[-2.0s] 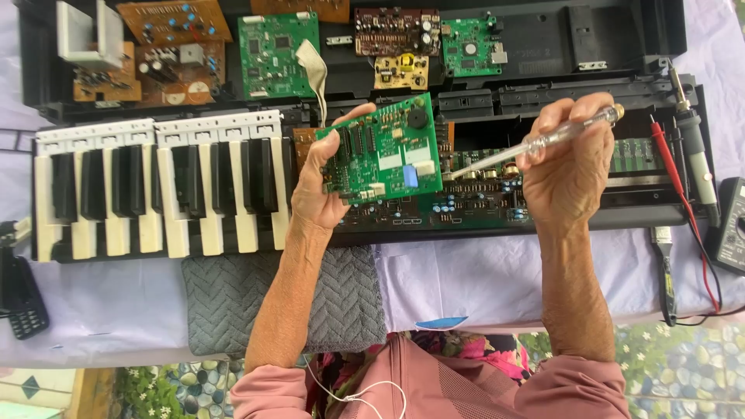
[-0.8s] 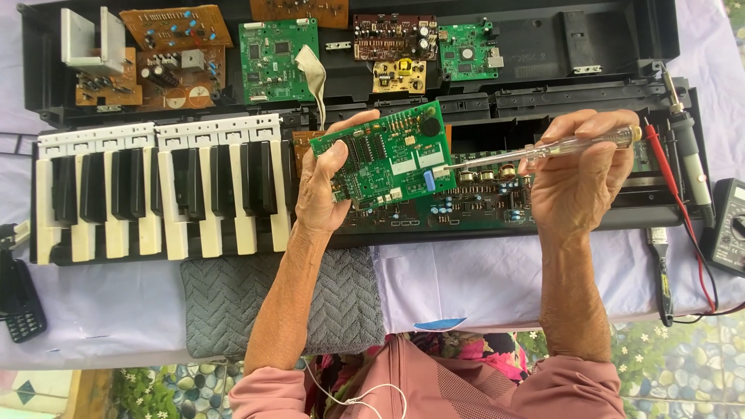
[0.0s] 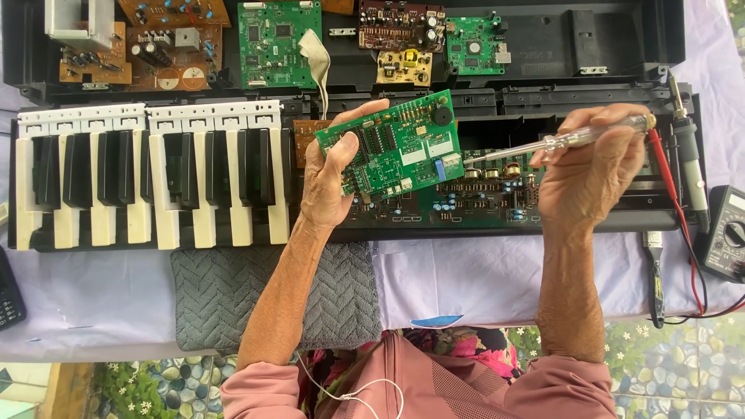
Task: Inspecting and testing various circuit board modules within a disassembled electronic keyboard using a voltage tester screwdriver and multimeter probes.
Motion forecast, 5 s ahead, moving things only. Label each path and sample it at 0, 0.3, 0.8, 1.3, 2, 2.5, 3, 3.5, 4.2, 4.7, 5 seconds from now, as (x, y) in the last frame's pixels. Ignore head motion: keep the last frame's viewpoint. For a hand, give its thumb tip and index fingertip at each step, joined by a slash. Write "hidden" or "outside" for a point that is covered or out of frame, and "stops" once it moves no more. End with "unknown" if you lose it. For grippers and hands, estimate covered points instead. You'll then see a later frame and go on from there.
green circuit board with buzzer: (390, 147) (390, 147) (389, 147) (387, 143) (387, 145) (389, 144) (392, 146) (386, 142) (395, 151) (399, 157) (400, 158)
clear voltage tester screwdriver: (559, 140) (545, 136) (532, 139) (531, 132) (528, 134) (520, 132) (526, 135) (546, 136) stops
left hand: (358, 142)/(378, 107) (359, 144)/(378, 108) (359, 143)/(377, 108) (357, 140)/(374, 104) (358, 138)/(377, 105) (362, 139)/(378, 105) (361, 135)/(380, 107) (354, 133)/(372, 103) (366, 145)/(387, 113) (373, 152)/(392, 117) (375, 153)/(394, 118)
right hand: (623, 138)/(609, 123) (610, 127)/(589, 115) (589, 123)/(572, 126) (578, 123)/(565, 113) (564, 129)/(560, 113) (557, 118)/(549, 115) (569, 121)/(562, 113) (592, 126)/(585, 118) (599, 128)/(587, 117) (586, 130)/(582, 120) (580, 129)/(577, 120)

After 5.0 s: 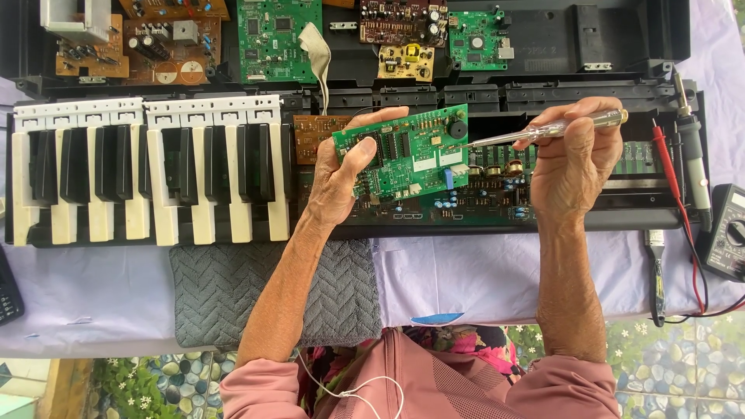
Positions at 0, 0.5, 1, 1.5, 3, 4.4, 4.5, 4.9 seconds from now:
clear voltage tester screwdriver: (547, 130) (545, 131) (542, 131) (539, 132) (503, 156) (476, 169) (476, 169) (466, 170)
right hand: (584, 125)/(580, 117) (582, 125)/(580, 115) (579, 123)/(574, 115) (573, 125)/(571, 115) (535, 154)/(542, 134) (499, 181)/(507, 156) (500, 182)/(507, 158) (493, 186)/(498, 159)

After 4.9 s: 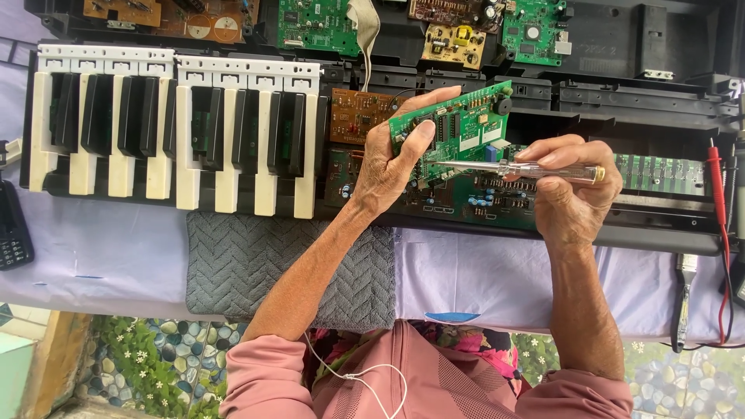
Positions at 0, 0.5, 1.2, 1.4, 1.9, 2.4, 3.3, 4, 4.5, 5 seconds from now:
green circuit board with buzzer: (451, 134) (456, 135) (465, 133) (461, 129) (451, 123) (450, 126) (458, 134) (461, 136) (463, 139) (413, 93)
clear voltage tester screwdriver: (519, 169) (522, 163) (518, 181) (509, 185) (502, 203) (524, 188) (536, 174) (535, 172) (530, 172) (593, 155)
left hand: (432, 130)/(451, 94) (429, 134)/(454, 95) (402, 140)/(413, 157) (408, 143)/(453, 91) (403, 136)/(439, 85) (408, 146)/(444, 89) (421, 148)/(454, 97) (418, 148)/(458, 101) (418, 143)/(461, 107) (325, 90)/(366, 54)
right hand: (549, 190)/(556, 161) (554, 179)/(565, 156) (545, 207)/(564, 179) (528, 212)/(550, 188) (515, 229)/(531, 214) (548, 209)/(564, 189) (579, 197)/(589, 164) (574, 187)/(587, 157) (564, 184)/(582, 157) (647, 156)/(643, 140)

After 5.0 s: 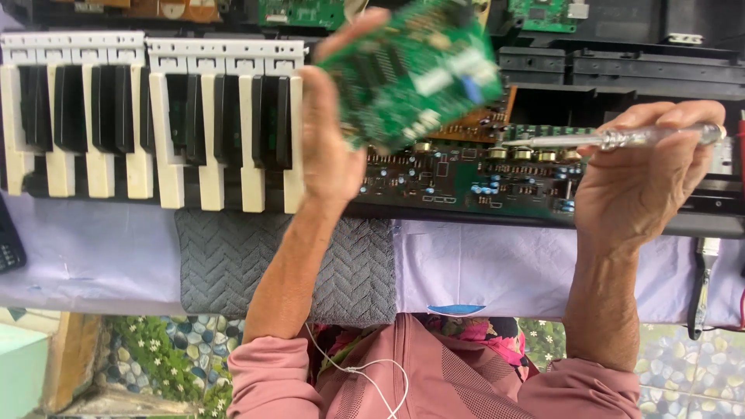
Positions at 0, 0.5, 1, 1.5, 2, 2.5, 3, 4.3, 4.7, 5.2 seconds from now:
green circuit board with buzzer: (410, 76) (398, 52) (394, 63) (420, 100) (448, 126) (454, 135) (453, 135) (472, 172) (476, 174) (478, 168)
clear voltage tester screwdriver: (617, 139) (621, 129) (598, 120) (610, 128) (614, 128) (638, 129) (644, 131) (603, 183) (597, 190) (636, 194)
left hand: (308, 78)/(354, 32) (286, 66)/(345, 10) (316, 69)/(355, 20) (372, 88)/(403, 50) (408, 110)/(439, 76) (422, 125)/(450, 89) (425, 127)/(451, 88) (449, 157)/(479, 130) (450, 166)/(482, 133) (443, 148)/(476, 129)
right hand: (681, 140)/(677, 121) (694, 125)/(682, 112) (648, 126)/(652, 108) (672, 136)/(671, 118) (666, 141)/(670, 119) (697, 156)/(704, 127) (703, 158)/(709, 131) (545, 149)/(558, 131) (555, 146)/(553, 138) (599, 153)/(585, 128)

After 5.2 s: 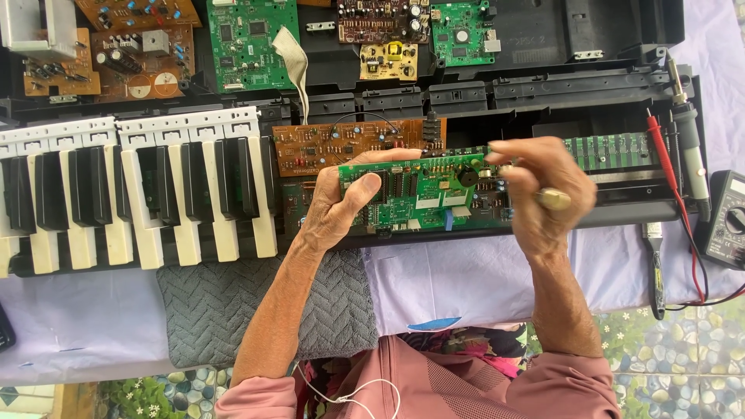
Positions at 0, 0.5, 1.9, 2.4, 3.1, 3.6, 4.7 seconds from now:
green circuit board with buzzer: (412, 192) (407, 192) (393, 177) (396, 181) (398, 191) stops
clear voltage tester screwdriver: (545, 196) (582, 183) (538, 170) (560, 174) (549, 171) stops
left hand: (376, 180)/(406, 159) (374, 179)/(399, 154) (353, 167)/(387, 139) (363, 175)/(388, 144) (364, 175)/(392, 149) stops
right hand: (507, 165)/(495, 145) (692, 246)/(609, 199) (570, 158)/(537, 160) (590, 157)/(564, 168) (585, 146)/(548, 166) (584, 145)/(549, 164) (577, 140)/(545, 166)

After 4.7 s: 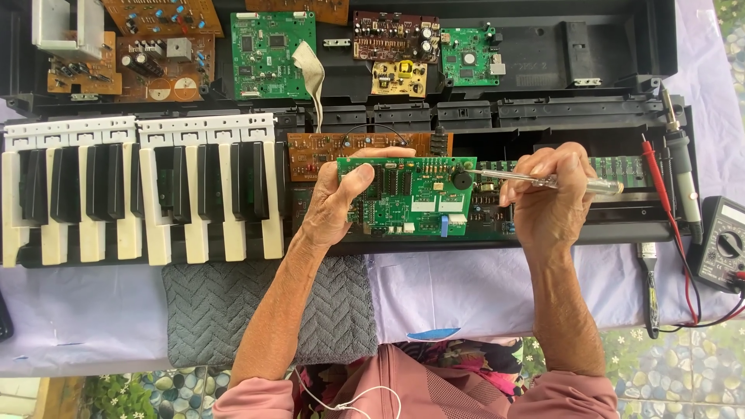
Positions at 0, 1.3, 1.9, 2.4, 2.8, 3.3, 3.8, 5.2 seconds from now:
green circuit board with buzzer: (407, 196) (410, 195) (412, 202) (407, 196) (406, 196) (414, 196) (421, 209) (419, 204)
clear voltage tester screwdriver: (545, 180) (554, 191) (560, 188) (547, 185) (569, 183) (574, 192) (554, 198) (555, 184)
left hand: (374, 173)/(404, 154) (388, 186)/(412, 159) (383, 183)/(409, 164) (377, 174)/(404, 154) (377, 176)/(403, 158) (385, 186)/(407, 160) (394, 208)/(417, 178) (392, 195)/(415, 171)
right hand: (575, 153)/(545, 177) (565, 168)/(548, 186) (577, 163)/(558, 186) (569, 160)/(553, 180) (603, 163)/(580, 175) (613, 195)/(563, 192) (510, 189)/(498, 173) (538, 163)/(511, 170)

